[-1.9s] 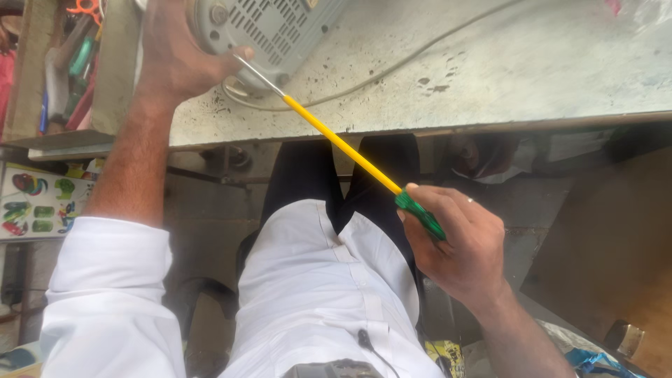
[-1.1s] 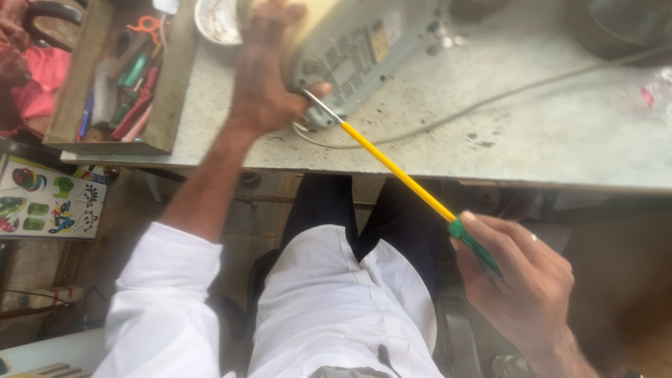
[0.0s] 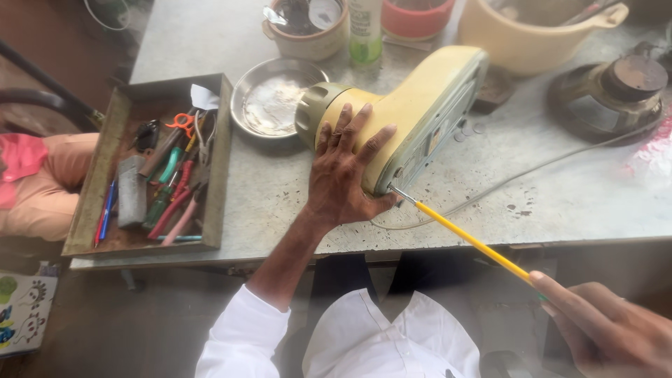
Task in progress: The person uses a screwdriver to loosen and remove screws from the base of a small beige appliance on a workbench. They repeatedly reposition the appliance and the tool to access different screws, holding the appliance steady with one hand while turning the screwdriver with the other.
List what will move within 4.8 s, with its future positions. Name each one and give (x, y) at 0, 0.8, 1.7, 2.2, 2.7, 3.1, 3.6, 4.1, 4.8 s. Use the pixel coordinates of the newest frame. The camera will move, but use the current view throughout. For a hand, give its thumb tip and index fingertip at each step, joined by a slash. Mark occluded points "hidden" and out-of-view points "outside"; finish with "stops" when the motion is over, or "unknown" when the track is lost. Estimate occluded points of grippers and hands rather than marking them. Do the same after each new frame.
yellow screwdriver with green handle: (478, 245) (492, 257) (491, 255) (484, 261) (489, 257) (488, 256) (494, 262) (481, 257) (486, 264)
left hand: (399, 195)/(392, 129) (403, 188)/(392, 125) (414, 193)/(394, 125) (402, 189)/(395, 126) (398, 185)/(394, 125) (396, 181)/(396, 126) (345, 127)/(329, 90) (357, 94)/(339, 81) (357, 94)/(340, 79)
right hand: (548, 313)/(537, 272) (546, 300)/(551, 286) (544, 307)/(537, 276) (536, 296)/(528, 299) (550, 313)/(546, 281) (536, 303)/(532, 270) (560, 314)/(550, 297) (545, 311)/(532, 292) (536, 319)/(529, 282)

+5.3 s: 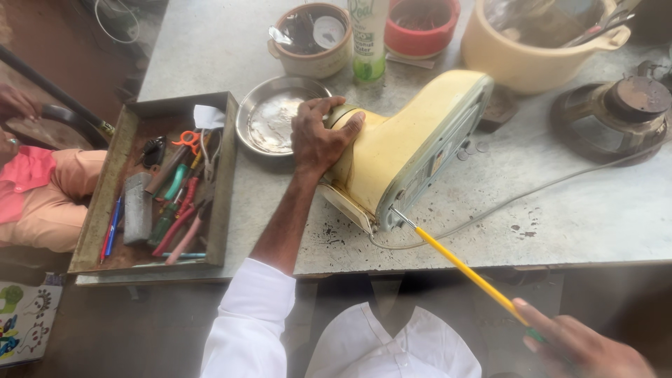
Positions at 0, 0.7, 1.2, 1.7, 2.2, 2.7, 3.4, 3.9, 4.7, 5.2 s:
yellow screwdriver with green handle: (478, 279) (479, 282) (486, 285) (487, 281) (490, 288) (480, 287) (478, 292) (487, 285) (491, 291) (490, 279)
right hand: (546, 358)/(531, 307) (552, 352)/(526, 311) (544, 351)/(533, 322) (537, 339)/(532, 306) (553, 353)/(537, 307) (530, 348)/(524, 311) (527, 357)/(520, 320) (542, 339)/(525, 306) (553, 337)/(537, 317) (545, 343)/(532, 304)

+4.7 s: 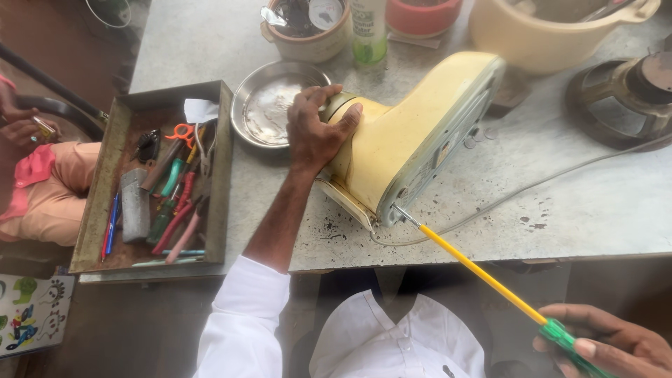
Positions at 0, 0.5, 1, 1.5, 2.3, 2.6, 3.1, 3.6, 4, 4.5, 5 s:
beige appliance with grey base: (410, 132) (407, 133) (408, 134) (407, 133) (409, 131) (414, 131) (418, 133) (416, 136) (430, 143) (421, 146) (415, 140)
yellow screwdriver with green handle: (498, 287) (496, 277) (498, 279) (496, 282) (506, 277) (546, 278) (564, 259) (533, 280) (522, 280) (529, 270) (509, 239)
left hand: (358, 111)/(340, 90) (359, 111)/(340, 90) (357, 112)/(339, 91) (357, 112)/(339, 91) (363, 111)/(344, 90) (433, 125)/(406, 89) (445, 168)/(426, 88) (451, 156)/(434, 86) (462, 172)/(430, 115) (419, 222)/(358, 179) (404, 207)/(350, 167)
right hand: (562, 336)/(545, 314) (554, 345)/(541, 304) (551, 326)/(561, 314) (551, 341)/(561, 315) (560, 323)/(577, 300) (595, 327)/(617, 305) (605, 305)/(622, 289) (577, 317)/(587, 296) (566, 320)/(577, 299) (569, 312)/(578, 292) (553, 282)/(565, 264)

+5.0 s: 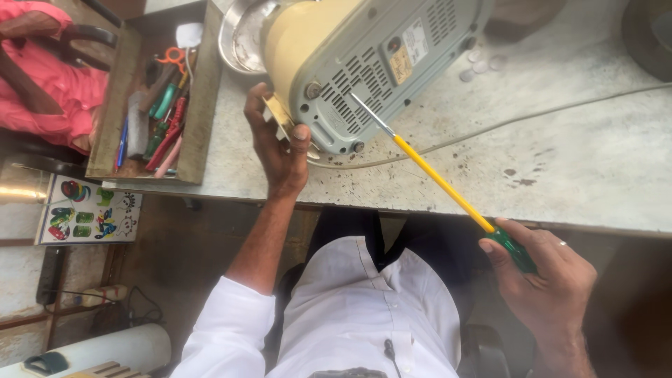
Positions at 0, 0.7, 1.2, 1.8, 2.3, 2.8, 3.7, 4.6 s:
beige appliance with grey base: (362, 61) (355, 48) (361, 61) (371, 75) (365, 68) stops
yellow screwdriver with green handle: (446, 186) (404, 162) (406, 199) (515, 148) (480, 206) (456, 186) (416, 208) (427, 221)
left hand: (304, 132)/(263, 86) (251, 112)/(232, 73) (277, 127)/(245, 82) (300, 155)/(262, 104) (361, 239)/(359, 202) (356, 238)/(366, 215) (298, 202)/(313, 179) (327, 220)/(321, 191)
right hand: (484, 240)/(503, 221) (451, 218)/(468, 195) (456, 257)/(473, 231) (497, 259)/(481, 228) (376, 230)/(384, 206) (412, 208)/(402, 192) (469, 218)/(444, 196) (499, 242)/(463, 201)

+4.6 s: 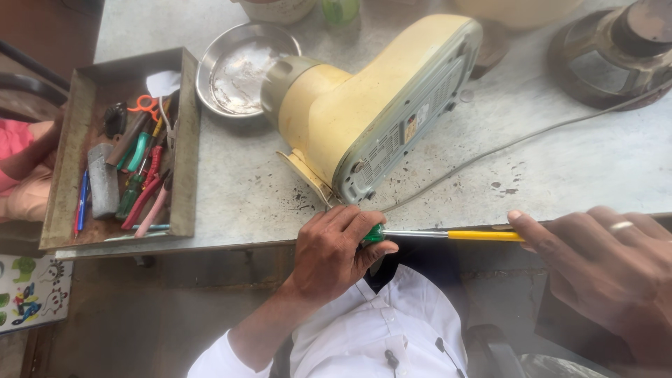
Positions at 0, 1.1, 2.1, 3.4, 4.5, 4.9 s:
beige appliance with grey base: (371, 108) (371, 108) (371, 108) (385, 102) (390, 103) (391, 106)
yellow screwdriver with green handle: (488, 236) (446, 237) (427, 242) (501, 245) (501, 219) (481, 201)
left hand: (399, 250)/(376, 223) (411, 259)/(388, 236) (409, 244)/(391, 220) (356, 128)/(309, 89) (353, 130)/(318, 88) (354, 127)/(320, 90)
right hand: (543, 244)/(511, 215) (509, 243)/(476, 219) (467, 303)/(485, 273) (603, 342)/(606, 299) (576, 309)/(614, 270) (609, 268)/(568, 233)

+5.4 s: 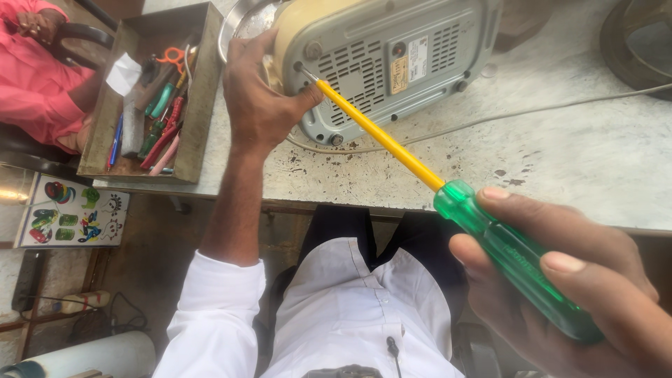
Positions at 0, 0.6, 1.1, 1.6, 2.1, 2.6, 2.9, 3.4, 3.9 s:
beige appliance with grey base: (378, 66) (376, 65) (362, 54) (338, 58) (341, 56) (344, 65) (354, 64) stops
yellow screwdriver with green handle: (420, 170) (405, 170) (453, 215) (432, 226) (426, 229) (417, 230) stops
left hand: (325, 83)/(293, 38) (329, 79)/(284, 33) (336, 106)/(277, 64) (328, 124)/(266, 78) (332, 126)/(273, 85) (269, 41)/(256, 24) (288, 28)/(271, 2) stops
right hand: (504, 278)/(519, 231) (514, 251)/(497, 205) (505, 276)/(511, 246) (460, 291)/(471, 264) (454, 295)/(457, 252) (441, 284)/(445, 255) (443, 289)/(448, 259) (437, 294)/(446, 259) (443, 296)/(447, 269)

